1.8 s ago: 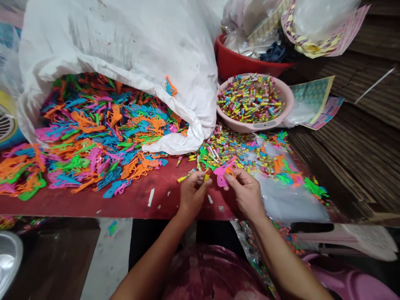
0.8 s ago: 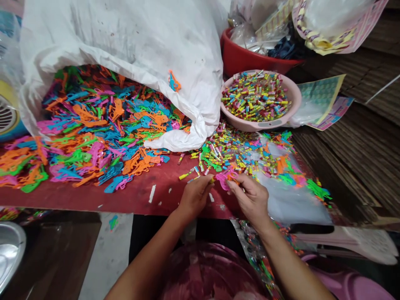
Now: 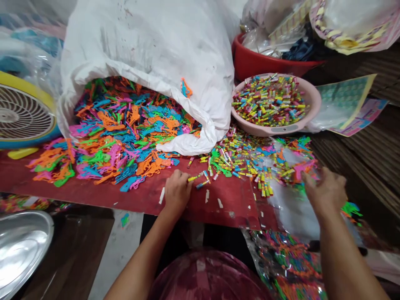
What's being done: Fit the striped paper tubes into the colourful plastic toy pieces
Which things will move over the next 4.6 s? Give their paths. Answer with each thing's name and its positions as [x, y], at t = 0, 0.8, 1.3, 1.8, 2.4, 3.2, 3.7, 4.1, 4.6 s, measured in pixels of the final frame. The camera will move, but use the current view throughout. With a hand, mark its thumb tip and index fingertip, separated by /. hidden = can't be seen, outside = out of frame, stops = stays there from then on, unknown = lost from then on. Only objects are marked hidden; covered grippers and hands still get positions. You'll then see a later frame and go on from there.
orange and blue plastic toy gun: hidden [170, 162] [181, 172] [215, 175] [211, 176] [305, 161] hidden hidden hidden
yellow striped paper tube: [193, 178] [165, 180] [173, 177] [198, 179] [199, 179] hidden hidden hidden hidden
orange and blue plastic toy gun: hidden hidden hidden [184, 166] [184, 166] [184, 166] [193, 177] [215, 171] [225, 169]
left hand: [190, 179]/[189, 179] [170, 179]/[170, 175] [181, 177]/[176, 168] [201, 182]/[201, 176] [203, 183]/[203, 176] [181, 173]/[185, 164] [185, 178]/[188, 177] [197, 184]/[198, 182] [205, 183]/[204, 180]

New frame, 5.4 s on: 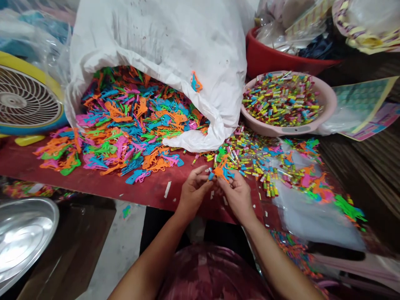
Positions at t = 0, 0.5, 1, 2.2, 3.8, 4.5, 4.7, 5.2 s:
large white sack: [162, 46] [162, 46] [162, 46] [162, 46] [175, 35] [168, 33] stops
orange plastic toy gun: hidden hidden hidden hidden hidden [200, 154] [211, 164] [261, 174]
yellow striped paper tube: hidden hidden hidden hidden hidden [193, 159] [202, 170] [245, 180]
left hand: [215, 183]/[210, 172] [218, 180]/[214, 171] [218, 181]/[220, 174] [198, 161]/[195, 158] [190, 124]/[193, 120] [194, 163]/[192, 165] [205, 174]/[205, 175] [243, 178]/[247, 190]
right hand: [220, 177]/[221, 175] [225, 178]/[226, 179] [228, 180]/[227, 179] unknown

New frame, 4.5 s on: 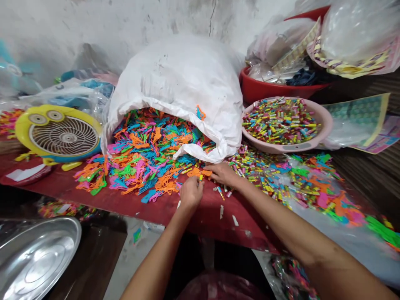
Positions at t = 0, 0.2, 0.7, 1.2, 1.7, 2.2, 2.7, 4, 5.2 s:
orange plastic toy gun: [207, 173] [218, 182] [263, 191] [262, 198] [264, 204] [255, 205] [309, 184] hidden hidden
yellow striped paper tube: [201, 178] [210, 189] [250, 197] [249, 204] [250, 209] [244, 211] hidden hidden hidden
orange plastic toy gun: hidden [196, 174] [196, 174] [196, 174] [196, 174] [196, 174] [196, 174] [193, 176] [229, 185]
blue striped paper tube: hidden hidden hidden hidden hidden hidden hidden [190, 188] [212, 190]
left hand: [202, 182]/[200, 184] [213, 192]/[213, 193] [247, 195]/[253, 208] [254, 210]/[253, 207] [254, 211]/[257, 214] [247, 216]/[253, 211] [218, 194]/[224, 191] [194, 191]/[189, 184] [217, 192]/[216, 187]
right hand: [208, 174]/[203, 170] [221, 186]/[215, 180] [268, 195]/[262, 184] [262, 193]/[257, 186] [261, 200]/[261, 204] [252, 204]/[251, 207] [310, 180]/[315, 181] [198, 176]/[195, 173] [230, 189]/[232, 186]

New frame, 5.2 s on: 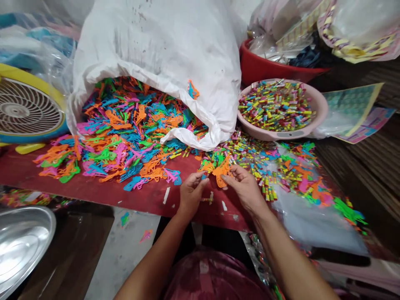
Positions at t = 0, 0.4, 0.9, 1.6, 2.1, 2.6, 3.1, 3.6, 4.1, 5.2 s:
orange plastic toy gun: [222, 172] [219, 173] [217, 175] [218, 177] [216, 177] [217, 179] [217, 179] [219, 178] [309, 169] hidden
pink and yellow striped paper tube: [206, 199] [206, 199] hidden hidden hidden hidden hidden hidden [204, 200] [176, 179]
left hand: [208, 179]/[207, 174] [210, 180]/[209, 172] [211, 181]/[210, 173] [210, 181]/[210, 174] [211, 181]/[211, 175] [210, 181]/[211, 173] [210, 182]/[213, 175] [213, 183]/[215, 177] [205, 199]/[205, 196] [185, 182]/[182, 175]
right hand: [223, 176]/[225, 173] [220, 178]/[220, 174] [220, 180]/[219, 177] [221, 183]/[220, 180] [221, 182]/[217, 181] [221, 184]/[219, 183] [221, 185]/[217, 182] [219, 184]/[217, 184] [302, 166]/[312, 168] [187, 170]/[181, 171]

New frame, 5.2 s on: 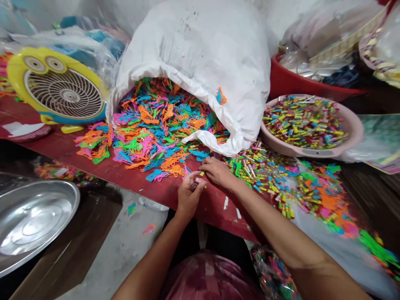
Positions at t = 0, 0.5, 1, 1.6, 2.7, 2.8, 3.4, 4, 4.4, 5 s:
blue plastic toy gun: [200, 155] [200, 159] [208, 171] [231, 206] [238, 199] [238, 199] [238, 199] [236, 198] [274, 190] hidden
pink and yellow striped paper tube: [199, 178] [202, 181] [203, 182] [221, 194] [222, 196] [222, 196] [223, 196] hidden hidden hidden
left hand: [206, 182]/[202, 175] [208, 183]/[207, 180] [205, 176]/[204, 175] [228, 198]/[226, 198] [227, 198]/[226, 200] [228, 198]/[226, 201] [227, 198]/[225, 201] [224, 197]/[224, 198] [219, 191]/[220, 186] [204, 189]/[207, 187]
right hand: [206, 171]/[199, 172] [206, 164]/[202, 162] [216, 183]/[215, 185] [237, 204]/[225, 197] [235, 202]/[232, 204] [236, 202]/[233, 206] [236, 203]/[233, 209] [235, 202]/[233, 210] [268, 191]/[268, 199] [234, 170]/[227, 166]

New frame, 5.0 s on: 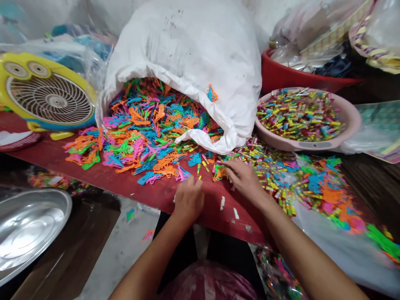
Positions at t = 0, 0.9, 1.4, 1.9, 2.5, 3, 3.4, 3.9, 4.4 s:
blue plastic toy gun: [195, 159] [195, 159] [201, 173] [275, 169] hidden hidden hidden hidden hidden
yellow striped paper tube: [199, 178] [187, 176] [185, 175] [185, 174] [191, 173] [190, 172] [188, 175] [184, 171] [196, 176]
blue and orange plastic toy gun: hidden hidden hidden hidden hidden hidden hidden [194, 159] [204, 170]
left hand: [198, 190]/[201, 187] [184, 178]/[184, 175] [192, 171]/[188, 172] [189, 171]/[188, 171] [196, 173]/[193, 171] [194, 173]/[193, 172] [192, 174]/[192, 174] [189, 172]/[188, 171] [201, 176]/[200, 177]
right hand: [228, 167]/[221, 164] [202, 160]/[196, 157] [212, 167]/[206, 163] [288, 173]/[286, 169] [201, 157]/[192, 154] [207, 161]/[199, 161] [181, 162]/[179, 160] [202, 164]/[203, 174] [211, 177]/[213, 187]

